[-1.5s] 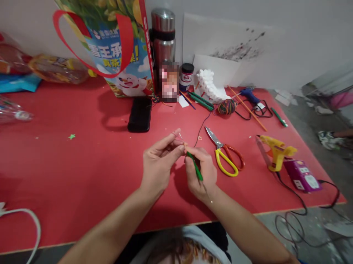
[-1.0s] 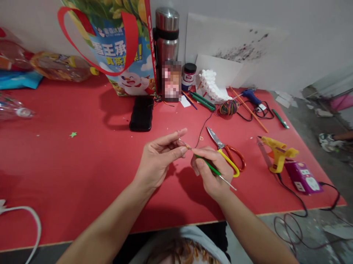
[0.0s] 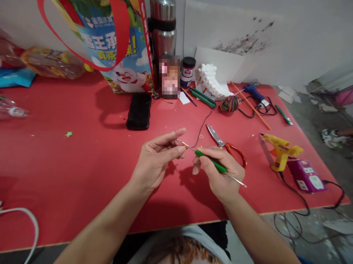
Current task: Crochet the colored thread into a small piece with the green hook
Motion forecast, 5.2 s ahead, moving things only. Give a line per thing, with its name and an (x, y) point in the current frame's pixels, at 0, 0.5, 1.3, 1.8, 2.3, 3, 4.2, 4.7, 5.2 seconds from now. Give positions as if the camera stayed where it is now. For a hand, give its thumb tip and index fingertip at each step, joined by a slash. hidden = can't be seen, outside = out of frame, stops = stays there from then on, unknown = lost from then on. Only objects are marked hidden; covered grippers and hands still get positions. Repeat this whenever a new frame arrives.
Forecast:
green crochet hook: (212, 162) (214, 158) (213, 158) (214, 159) (217, 162) (227, 173) (229, 165) (221, 162) (215, 156)
colored thread with small crochet piece: (186, 147) (186, 146) (184, 144) (181, 143) (181, 146) (188, 156) (189, 167) (188, 169) (192, 157)
left hand: (187, 149)/(183, 131) (187, 147)/(184, 131) (187, 146)/(180, 126) (185, 145)/(180, 126) (184, 148)/(182, 128) (190, 159)/(191, 141) (192, 171)/(200, 155) (193, 171)/(202, 157) (195, 161)/(195, 142)
right hand: (201, 158)/(198, 151) (202, 153)/(200, 148) (202, 154)/(199, 149) (202, 156)/(200, 148) (203, 160)/(200, 151) (210, 166)/(206, 165) (214, 167)/(212, 166) (215, 164)/(212, 164) (211, 154)/(209, 156)

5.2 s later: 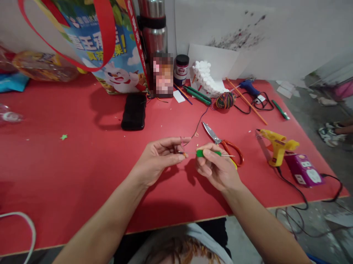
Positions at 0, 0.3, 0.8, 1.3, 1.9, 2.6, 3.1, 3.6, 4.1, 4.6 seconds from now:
green crochet hook: (208, 153) (209, 153) (214, 154) (216, 156) (221, 160) (220, 159) (220, 155) (221, 156) (226, 162) (224, 161)
colored thread with small crochet piece: (185, 155) (186, 151) (184, 152) (184, 155) (185, 161) (187, 167) (186, 160) stops
left hand: (188, 159)/(188, 140) (188, 155)/(187, 138) (188, 156)/(187, 138) (187, 159)/(189, 141) (187, 164)/(192, 148) (188, 169)/(195, 154) (188, 162)/(190, 145) (188, 159)/(189, 144) stops
right hand: (203, 151)/(203, 153) (204, 150)/(203, 152) (207, 153)/(205, 152) (210, 154)/(208, 152) (211, 162)/(210, 158) (212, 161)/(208, 160) (212, 154)/(210, 154) (211, 157)/(211, 155) (214, 161)/(213, 158) (212, 161)/(209, 157)

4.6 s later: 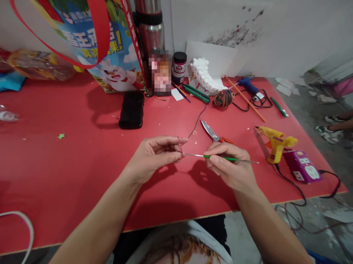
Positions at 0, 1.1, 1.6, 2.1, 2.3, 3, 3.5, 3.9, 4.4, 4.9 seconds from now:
green crochet hook: (221, 158) (225, 163) (204, 153) (202, 153) (202, 153) (206, 149) (201, 161) (197, 163) (205, 160) (210, 150)
colored thread with small crochet piece: (183, 155) (181, 152) (177, 143) (179, 145) (179, 146) (182, 153) (179, 147) (180, 148) (184, 149) (180, 145)
left hand: (184, 155)/(186, 140) (184, 154)/(184, 139) (175, 146)/(178, 133) (176, 147)/(184, 139) (177, 148)/(184, 135) (183, 156)/(185, 141) (179, 149)/(182, 134) (178, 148)/(184, 136) (186, 151)/(183, 136) (182, 146)/(177, 134)
right hand: (209, 157)/(207, 154) (217, 153)/(208, 155) (184, 150)/(185, 144) (183, 150)/(183, 148) (183, 150)/(183, 149) (184, 155)/(187, 155) (185, 152)/(181, 151) (185, 150)/(183, 152) (188, 150)/(186, 152) (189, 146)/(186, 141)

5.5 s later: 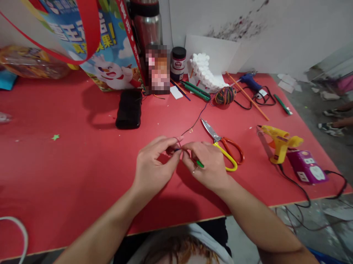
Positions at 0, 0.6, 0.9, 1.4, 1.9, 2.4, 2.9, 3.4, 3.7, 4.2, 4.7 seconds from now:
green crochet hook: (199, 164) (194, 173) (207, 150) (207, 148) (208, 152) (207, 150) (206, 153) (206, 152) (206, 153) (201, 158) (210, 152)
left hand: (179, 150)/(185, 143) (183, 153)/(182, 137) (181, 150)/(179, 134) (183, 149)/(178, 135) (185, 149)/(178, 135) (185, 151)/(180, 137) (185, 150)/(180, 138) (185, 150)/(180, 138) (187, 150)/(182, 138) (185, 152)/(182, 141) (184, 148)/(180, 145)
right hand: (186, 151)/(184, 153) (184, 156)/(183, 162) (183, 150)/(182, 142) (182, 148)/(182, 144) (184, 149)/(183, 147) (187, 149)/(187, 150) (186, 150)/(184, 147) (186, 151)/(184, 148) (186, 148)/(184, 149) (187, 151)/(184, 154) (192, 142)/(187, 141)

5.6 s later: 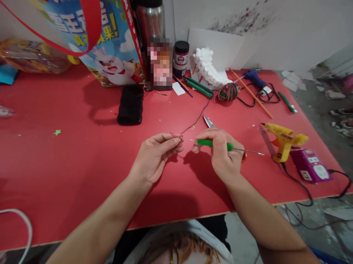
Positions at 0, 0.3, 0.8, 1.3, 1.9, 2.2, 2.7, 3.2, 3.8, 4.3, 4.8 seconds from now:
green crochet hook: (216, 144) (215, 144) (213, 142) (208, 154) (206, 156) (205, 155) (209, 146) (215, 148) (213, 149) (210, 154) (212, 151)
left hand: (182, 139)/(177, 137) (184, 140)/(179, 138) (186, 145)/(182, 131) (184, 143)/(178, 121) (180, 140)/(177, 122) (181, 139)/(176, 122) (183, 142)/(178, 124) (182, 143)/(177, 123) (178, 143)/(178, 122) (179, 142)/(179, 124) (176, 138)/(175, 123)
right hand: (216, 132)/(198, 141) (214, 132)/(198, 138) (211, 133)/(194, 136) (195, 147)/(184, 145) (194, 147)/(183, 143) (192, 146)/(184, 142) (198, 142)/(192, 137) (202, 143)/(196, 142) (199, 142)/(194, 142) (196, 147)/(188, 147) (199, 144)/(191, 144)

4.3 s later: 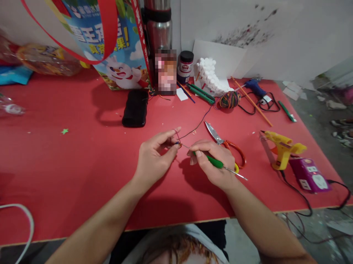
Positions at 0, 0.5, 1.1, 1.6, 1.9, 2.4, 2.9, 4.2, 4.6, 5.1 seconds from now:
green crochet hook: (211, 159) (212, 156) (211, 155) (202, 169) (207, 151) (197, 169) (200, 163) (205, 157) (196, 166) (189, 169)
left hand: (181, 146)/(181, 128) (179, 142)/(178, 128) (180, 147)/(180, 127) (177, 145)/(183, 136) (176, 144)/(184, 139) (175, 143)/(176, 127) (179, 143)/(176, 127) (184, 146)/(180, 130) (182, 143)/(178, 128) (180, 142)/(175, 126)
right hand: (197, 151)/(190, 151) (200, 149)/(192, 148) (199, 147)/(193, 148) (190, 161)/(182, 157) (195, 144)/(190, 146) (185, 158)/(177, 157) (187, 154)/(180, 151) (191, 151)/(186, 145) (185, 158)/(178, 149) (184, 157)/(179, 147)

